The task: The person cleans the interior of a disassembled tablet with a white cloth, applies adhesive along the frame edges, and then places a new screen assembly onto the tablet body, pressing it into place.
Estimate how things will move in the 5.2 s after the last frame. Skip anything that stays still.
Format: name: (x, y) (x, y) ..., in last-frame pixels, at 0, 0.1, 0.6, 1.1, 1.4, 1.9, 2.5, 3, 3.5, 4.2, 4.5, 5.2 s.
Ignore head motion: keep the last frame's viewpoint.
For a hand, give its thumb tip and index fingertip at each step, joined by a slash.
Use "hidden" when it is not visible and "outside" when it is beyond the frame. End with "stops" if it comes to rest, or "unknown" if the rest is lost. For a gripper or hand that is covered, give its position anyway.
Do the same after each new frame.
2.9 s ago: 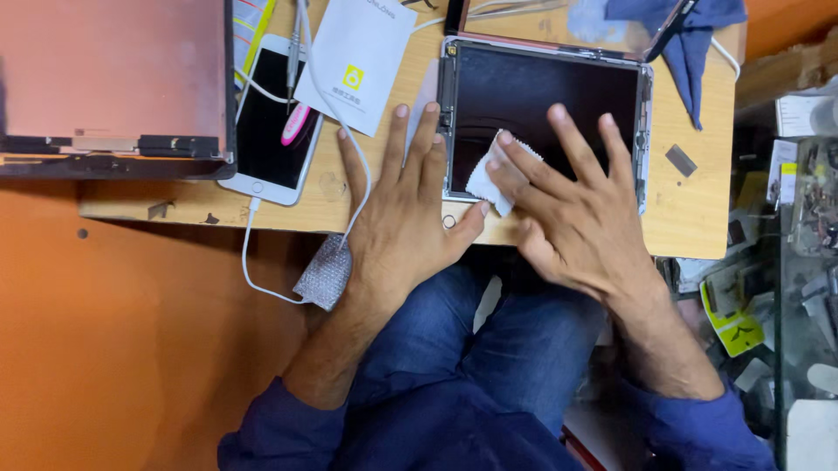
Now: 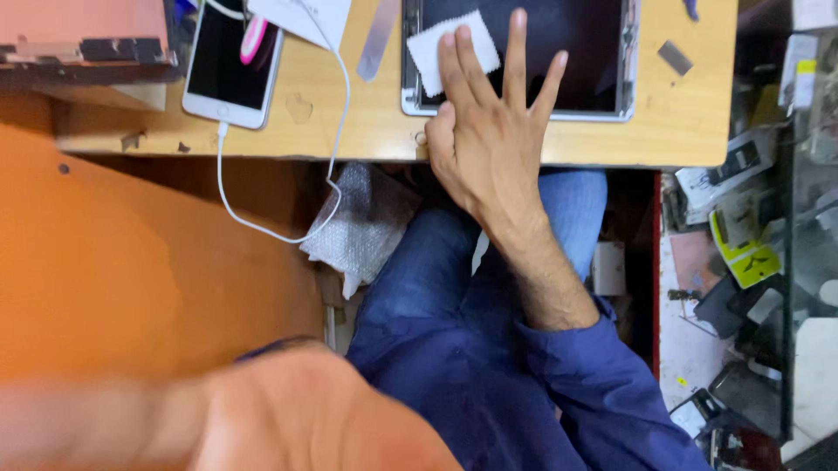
small white cleaning cloth: (452, 52) (457, 45) (461, 36) (453, 34) outside outside outside outside outside outside (580, 64) (528, 62)
right hand: (446, 103)/(449, 30) (460, 99)/(460, 25) (460, 102)/(457, 22) (446, 98)/(447, 15) outside outside (455, 62)/outside outside outside (616, 40)/outside (556, 136)/(578, 46) (514, 137)/(531, 48)

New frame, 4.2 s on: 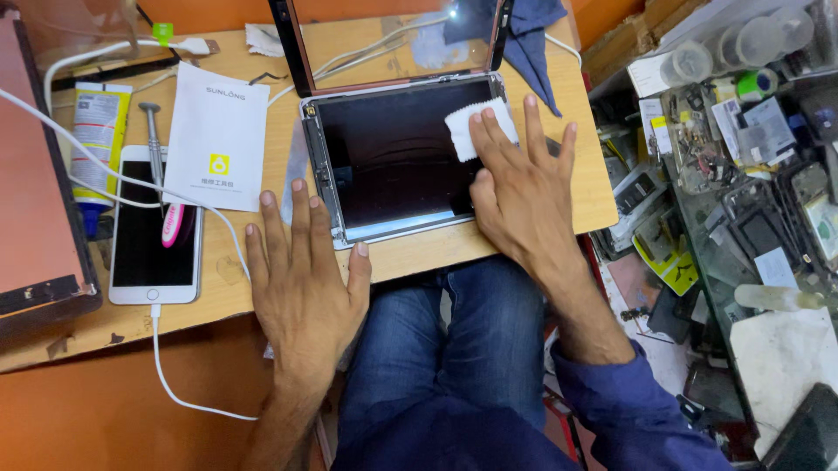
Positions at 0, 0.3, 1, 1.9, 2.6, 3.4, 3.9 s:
small white cleaning cloth: (481, 130) (465, 202) (424, 211) (430, 111) (405, 139) (388, 209) (359, 219)
right hand: (487, 177)/(477, 117) (466, 259)/(459, 190) (432, 269)/(423, 201) (422, 146)/(428, 96) (404, 182)/(394, 122) (423, 262)/(385, 210) (389, 269)/(348, 221)

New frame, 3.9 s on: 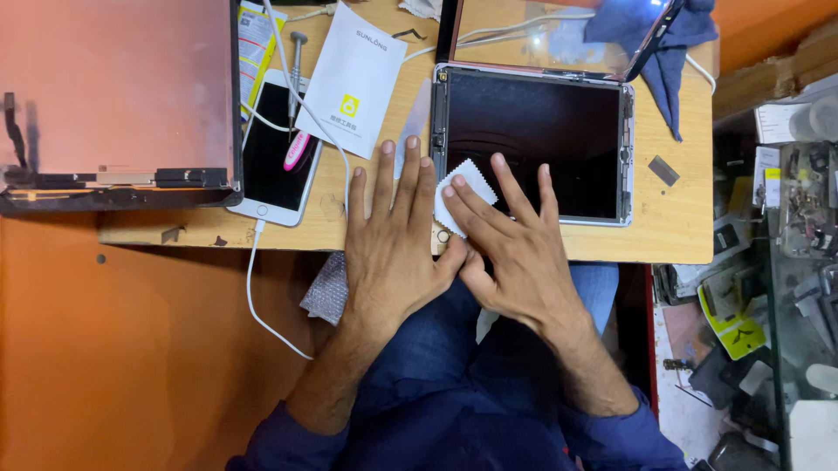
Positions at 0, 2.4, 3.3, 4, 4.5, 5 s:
small white cleaning cloth: (463, 196) (769, 247) (582, 357) (498, 243) (399, 108) (399, 108)
yellow and white adhesive tube: (254, 52) (254, 52) (254, 52) (254, 52) (292, 78) (265, 181)
right hand: (477, 252)/(452, 195) (755, 216)/(773, 198) (594, 354)/(585, 340) (389, 109)/(354, 71) (523, 327)/(510, 323) (519, 345)/(506, 339)

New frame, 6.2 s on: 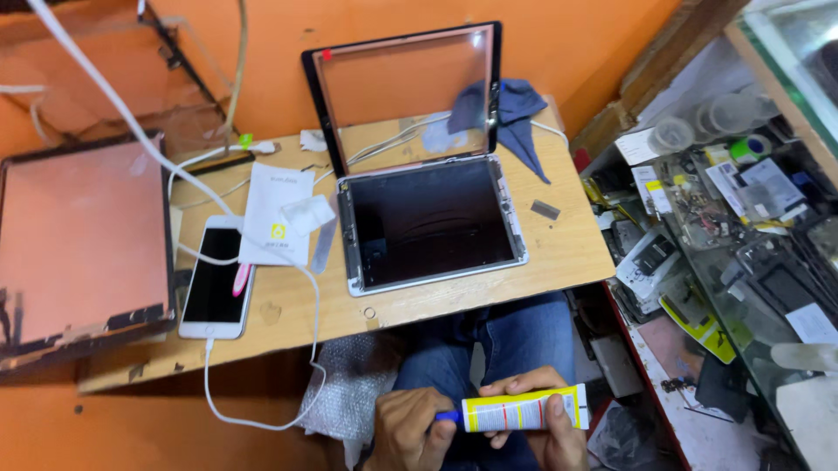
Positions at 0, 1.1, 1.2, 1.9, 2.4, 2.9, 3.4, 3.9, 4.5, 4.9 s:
yellow and white adhesive tube: (522, 411) (411, 144) (383, 129) (373, 145) (362, 153) (367, 156) (366, 154) (373, 150) (391, 150) (404, 149)
small blue tube cap: (437, 417) hidden hidden (332, 276) (325, 268) stops
left hand: (454, 420)/(442, 410) (288, 241)/(303, 241) (303, 239)/(310, 244) (351, 255)/(327, 279) (334, 255)/(318, 261) (328, 257)/(312, 260) (332, 265)/(318, 264) stops
right hand: (563, 396)/(515, 387) (429, 107)/(397, 130) (389, 97)/(369, 122) (376, 110)/(361, 137) (364, 120)/(354, 146) (368, 120)/(358, 148) (369, 119)/(359, 146) (377, 117)/(365, 144) (397, 114)/(381, 140) (409, 115)/(393, 140)

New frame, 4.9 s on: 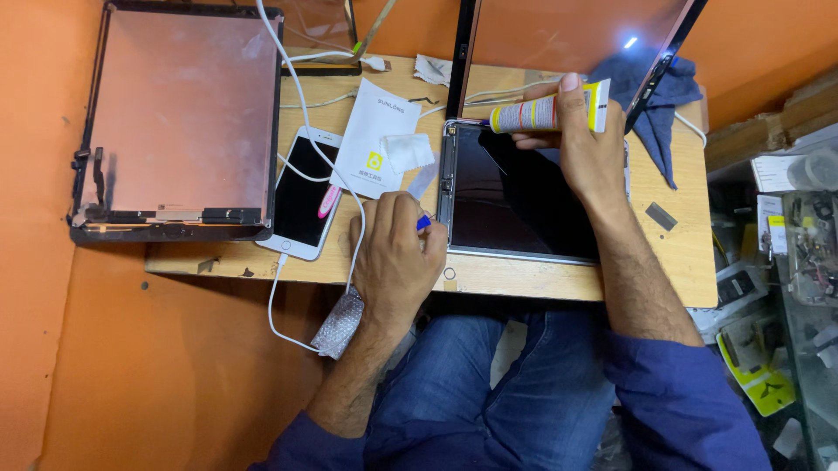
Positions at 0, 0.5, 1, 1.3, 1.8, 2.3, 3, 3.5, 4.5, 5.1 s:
yellow and white adhesive tube: (549, 113) (566, 117) (584, 123) (598, 128) (618, 135) (638, 139) (661, 142) (672, 146) (698, 154) (705, 162)
right hand: (574, 73)/(530, 97) (593, 78)/(547, 105) (616, 86)/(566, 110) (633, 92)/(582, 114) (655, 102)/(604, 119) (676, 108)/(625, 124) (707, 112)/(649, 130) (720, 117)/(663, 131) (749, 127)/(688, 139) (758, 138)/(698, 146)

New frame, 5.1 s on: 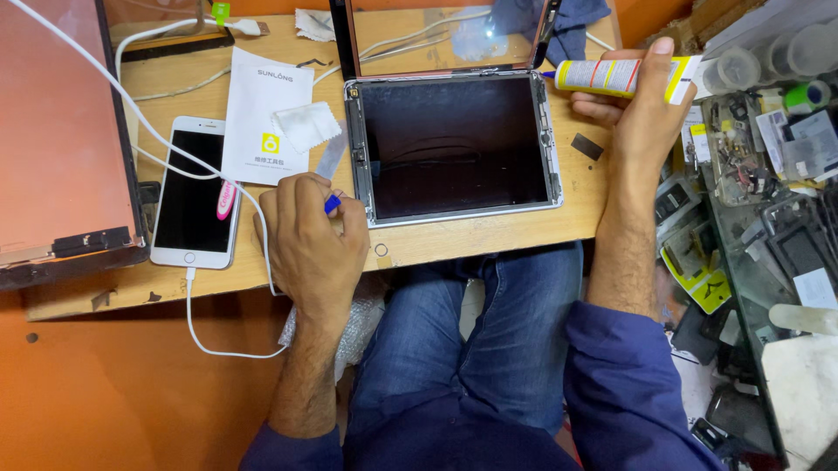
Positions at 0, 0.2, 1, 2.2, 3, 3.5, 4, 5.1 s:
yellow and white adhesive tube: (623, 79) (624, 85) (630, 116) (637, 153) (640, 173) (642, 181) (648, 198) (651, 240)
right hand: (671, 43)/(615, 61) (673, 51)/(618, 67) (679, 85)/(619, 97) (686, 129)/(628, 131) (690, 151)/(631, 150) (693, 161)/(636, 159) (698, 180)/(639, 173) (703, 227)/(641, 210)

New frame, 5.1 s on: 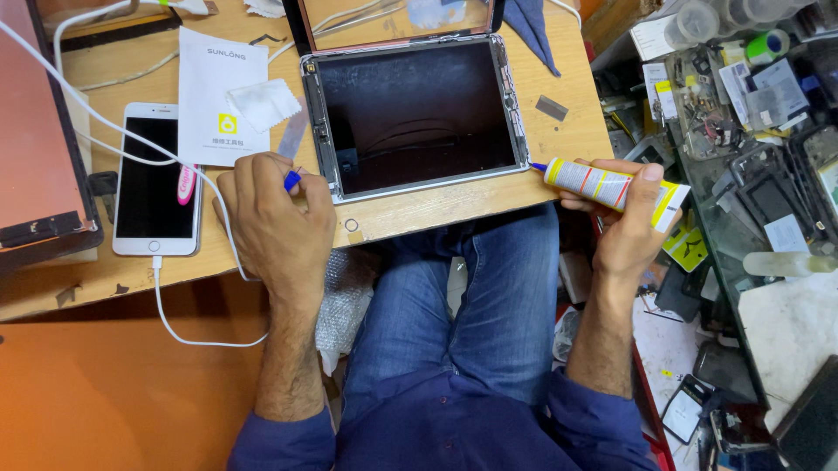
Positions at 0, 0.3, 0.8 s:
yellow and white adhesive tube: (614, 190) (613, 192) (554, 271)
small blue tube cap: (292, 179) (292, 180) (450, 252)
left hand: (303, 177)/(291, 178) (303, 177)/(291, 179) (458, 257)/(462, 270)
right hand: (660, 169)/(603, 162) (659, 173)/(602, 165) (604, 240)/(553, 248)

